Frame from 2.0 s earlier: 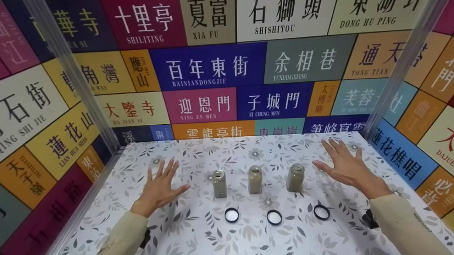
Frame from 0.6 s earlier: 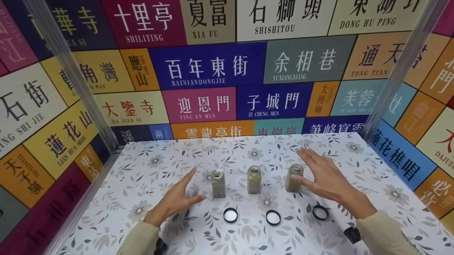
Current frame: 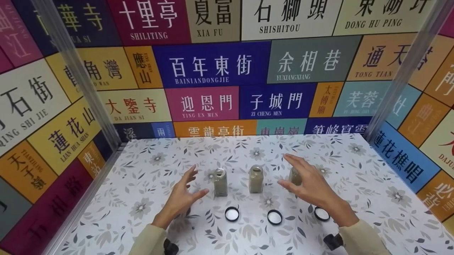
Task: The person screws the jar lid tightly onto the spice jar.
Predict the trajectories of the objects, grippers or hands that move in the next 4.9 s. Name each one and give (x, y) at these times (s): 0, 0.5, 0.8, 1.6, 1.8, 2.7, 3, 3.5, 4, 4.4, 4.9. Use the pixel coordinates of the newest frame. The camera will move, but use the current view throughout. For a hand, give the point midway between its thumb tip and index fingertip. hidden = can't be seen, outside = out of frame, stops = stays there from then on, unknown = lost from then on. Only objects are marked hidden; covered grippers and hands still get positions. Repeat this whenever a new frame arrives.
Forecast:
black jar lid with white liner: (232, 214) (232, 214) (232, 214) (232, 214) (232, 214) (232, 213) (232, 213) (235, 206) (235, 196) (235, 187) (229, 177)
left hand: (206, 173) (210, 176) (215, 179) (221, 177) (224, 176) (227, 177) stops
right hand: (286, 165) (267, 171) (258, 176) (241, 196) (238, 201) (235, 212) (234, 212) (236, 204) (235, 194) (237, 182) (232, 174)

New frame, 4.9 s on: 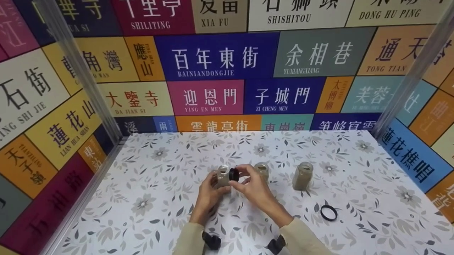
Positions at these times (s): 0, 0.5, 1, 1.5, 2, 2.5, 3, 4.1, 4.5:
black jar lid with white liner: (234, 175) (230, 170) (226, 168) stops
right hand: (237, 171) (232, 165) (227, 164) stops

